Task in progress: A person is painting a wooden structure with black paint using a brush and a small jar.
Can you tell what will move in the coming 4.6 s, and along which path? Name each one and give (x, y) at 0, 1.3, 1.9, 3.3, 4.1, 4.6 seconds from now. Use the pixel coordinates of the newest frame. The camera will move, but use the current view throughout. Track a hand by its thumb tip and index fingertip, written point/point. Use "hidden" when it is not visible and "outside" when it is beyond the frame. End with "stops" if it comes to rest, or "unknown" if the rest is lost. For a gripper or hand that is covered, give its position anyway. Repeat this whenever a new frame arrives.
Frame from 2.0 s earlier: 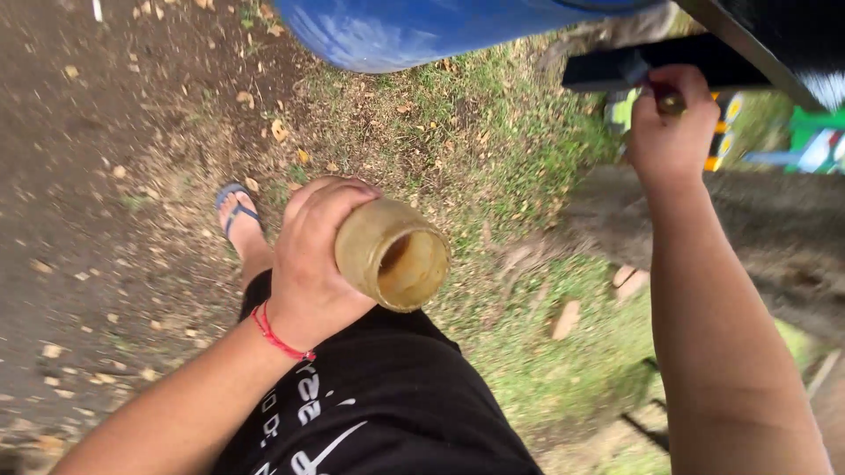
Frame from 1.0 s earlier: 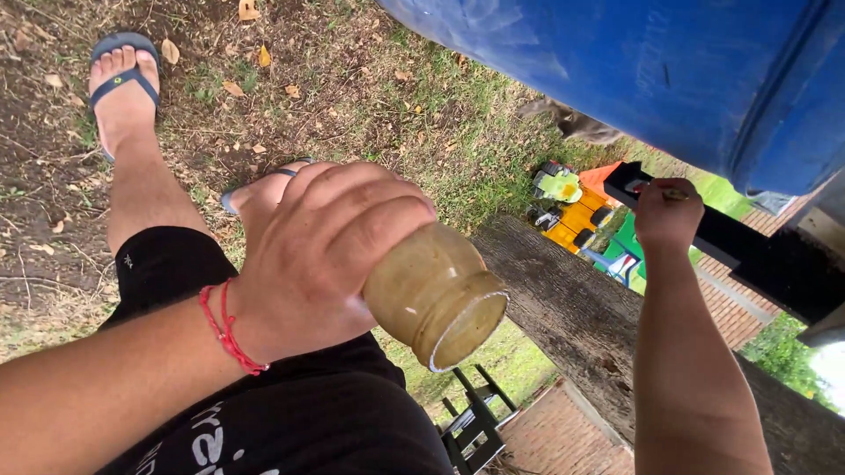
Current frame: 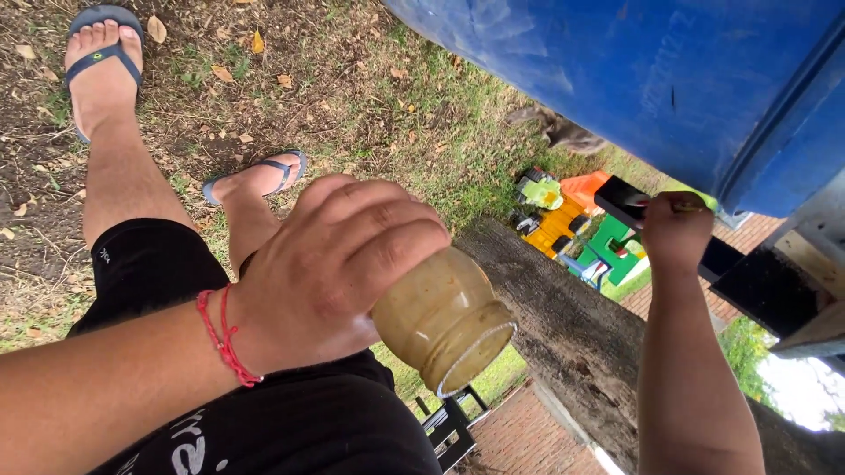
yellowish glass jar: (438, 318) (435, 329) (452, 357) (546, 407) (506, 368) (560, 349)
red-handled paintbrush: (667, 205) (638, 211) (655, 261) (595, 279) (645, 251) (616, 208)
left hand: (424, 283)/(443, 236) (434, 310)/(440, 242) (458, 341)/(463, 263) (540, 421)/(567, 339) (517, 341)/(527, 311) (567, 329)/(572, 302)
right hand: (665, 204)/(648, 212) (627, 204)/(627, 208) (650, 281)/(652, 253) (549, 303)/(586, 272) (637, 249)/(627, 241) (622, 203)/(611, 214)

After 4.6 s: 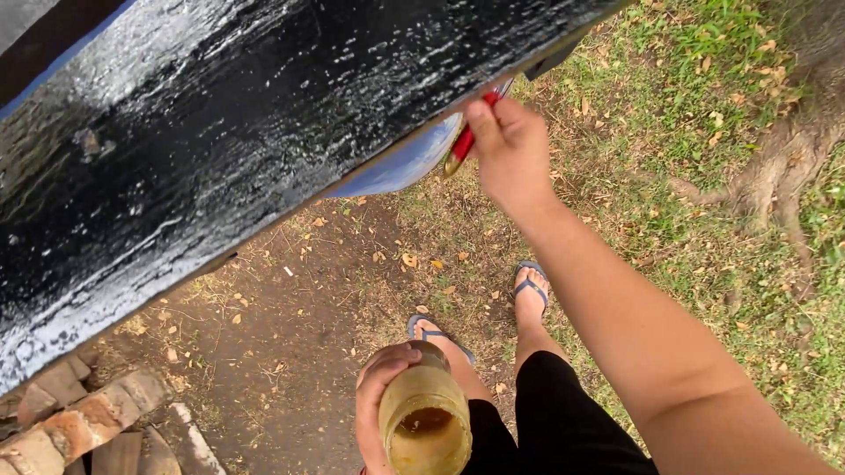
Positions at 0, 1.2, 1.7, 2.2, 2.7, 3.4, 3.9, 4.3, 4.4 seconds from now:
yellowish glass jar: (424, 416) (387, 386) (386, 384) (385, 383) (381, 383) stops
red-handled paintbrush: (473, 129) (514, 176) (497, 191) (481, 194) (499, 175) (529, 142) (511, 173) (497, 157) (497, 171)
left hand: (419, 391)/(406, 365) (361, 362)/(373, 340) (362, 363)/(372, 339) (367, 362)/(368, 336) (392, 368)/(367, 340) (410, 379)/(363, 339) (412, 378)/(364, 338) (418, 377)/(365, 334) (411, 378)/(363, 335)
right hand: (475, 111)/(471, 146) (514, 108)/(501, 95) (507, 107)/(496, 97) (512, 110)/(504, 103) (539, 104)/(533, 102) (559, 63)/(526, 79) (528, 130)/(506, 158) (526, 116)/(518, 134) (514, 142)/(509, 153)

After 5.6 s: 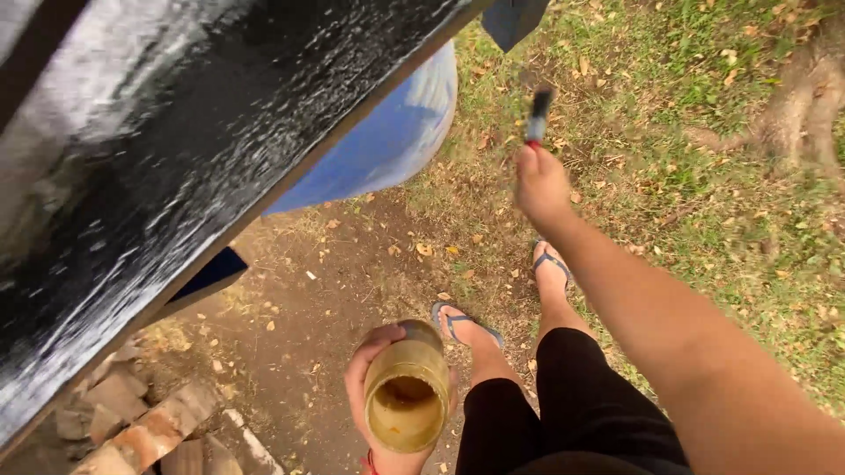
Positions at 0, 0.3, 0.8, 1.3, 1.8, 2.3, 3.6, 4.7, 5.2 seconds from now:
yellowish glass jar: (407, 389) (448, 440) outside outside hidden hidden hidden outside hidden
red-handled paintbrush: (536, 132) (657, 232) outside hidden hidden hidden outside hidden hidden
left hand: (456, 381)/(385, 341) (509, 437)/(426, 379) outside/(785, 465) outside unknown
right hand: (528, 155)/(515, 172) (661, 256)/(651, 284) outside unknown

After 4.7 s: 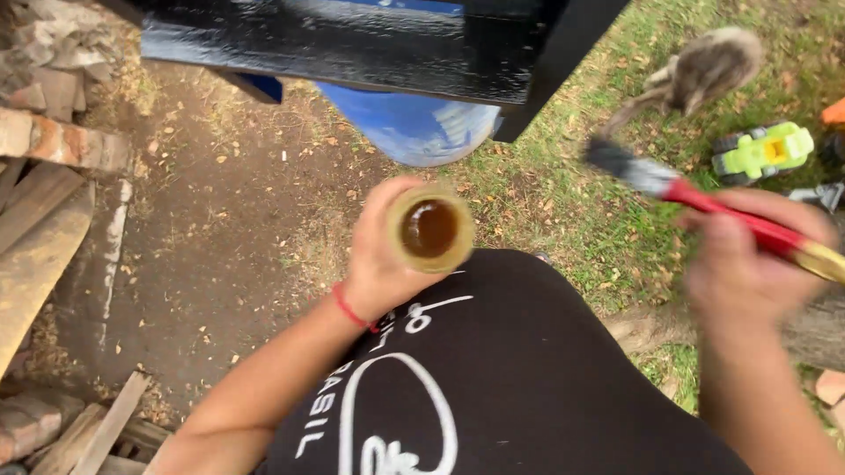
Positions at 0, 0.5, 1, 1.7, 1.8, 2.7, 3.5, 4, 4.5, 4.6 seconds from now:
yellowish glass jar: (430, 228) (441, 222) (437, 206) (439, 225) (443, 223) (491, 218) (530, 192) (536, 175) (483, 133) (445, 134)
red-handled paintbrush: (706, 205) (677, 242) (649, 279) (535, 251) (540, 249) (664, 250) (705, 244) (710, 234) (682, 105) (679, 83)
left hand: (462, 261)/(425, 190) (458, 260)/(435, 191) (458, 220)/(423, 155) (454, 228)/(416, 165) (457, 230)/(419, 162) (505, 254)/(478, 173) (530, 237)/(521, 155) (537, 225)/(525, 138) (504, 178)/(484, 103) (470, 178)/(438, 96)

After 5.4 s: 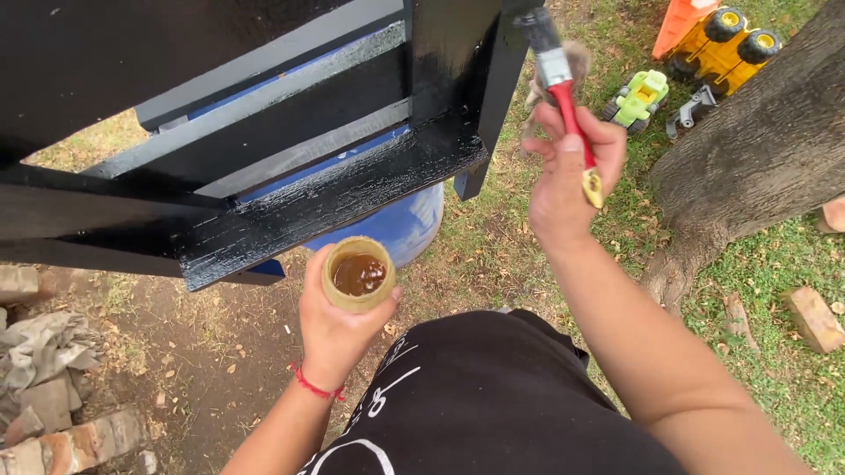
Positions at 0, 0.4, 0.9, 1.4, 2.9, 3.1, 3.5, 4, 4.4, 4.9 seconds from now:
yellowish glass jar: (358, 274) (347, 281) (360, 274) (325, 273) (228, 260) (231, 263) (228, 261) (234, 259) (226, 259) (221, 258)
red-handled paintbrush: (565, 108) (532, 136) (569, 90) (571, 91) (552, 126) (532, 107) (539, 94) (562, 82) (567, 100) (559, 101)
left hand: (399, 290)/(346, 243) (391, 296)/(338, 253) (412, 277)/(368, 249) (372, 281)/(336, 253) (284, 272)/(233, 233) (287, 275)/(236, 234) (287, 274)/(235, 233) (293, 273)/(244, 230) (285, 271)/(240, 232) (282, 271)/(225, 227)
right hand: (573, 126)/(578, 114) (530, 151)/(534, 148) (575, 114)/(577, 105) (585, 118)/(585, 106) (563, 150)/(564, 143) (544, 128)/(548, 121) (544, 116)/(547, 109) (573, 103)/(573, 94) (573, 121)/(577, 115) (563, 125)/(569, 117)

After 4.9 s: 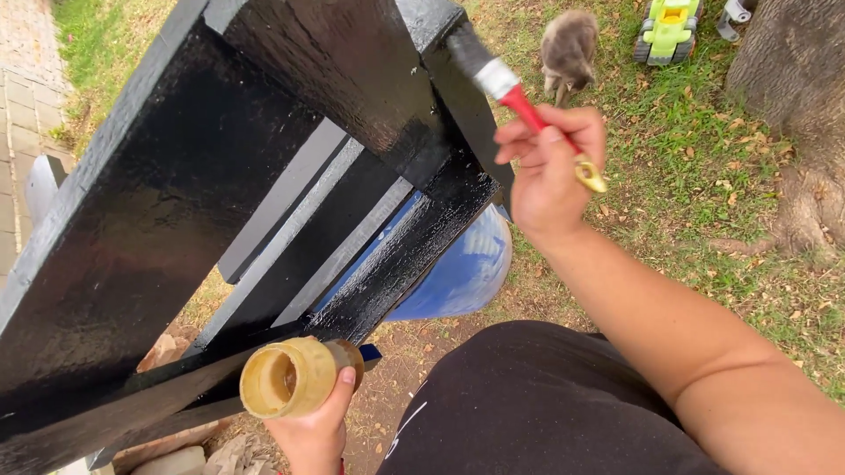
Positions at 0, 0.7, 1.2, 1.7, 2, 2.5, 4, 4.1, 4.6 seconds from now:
yellowish glass jar: (297, 377) (299, 379) (298, 377) (300, 385) (301, 384) (302, 393) (320, 418) stops
red-handled paintbrush: (527, 111) (522, 114) (527, 154) (516, 136) (532, 166) (524, 140) (512, 135) (516, 140) (514, 123)
left hand: (350, 370)/(293, 349) (355, 368)/(308, 347) (354, 369)/(304, 345) (352, 376)/(305, 354) (354, 374)/(306, 352) (357, 382)/(299, 358) (378, 405)/(308, 378) (376, 403)/(308, 380) (374, 401)/(301, 377)
right hand: (544, 129)/(544, 121) (533, 123)/(527, 119) (531, 160)/(524, 161) (527, 145)/(521, 141) (537, 175)/(531, 175) (535, 144)/(529, 140) (523, 150)/(523, 163) (530, 155)/(532, 171) (527, 138)/(527, 149)

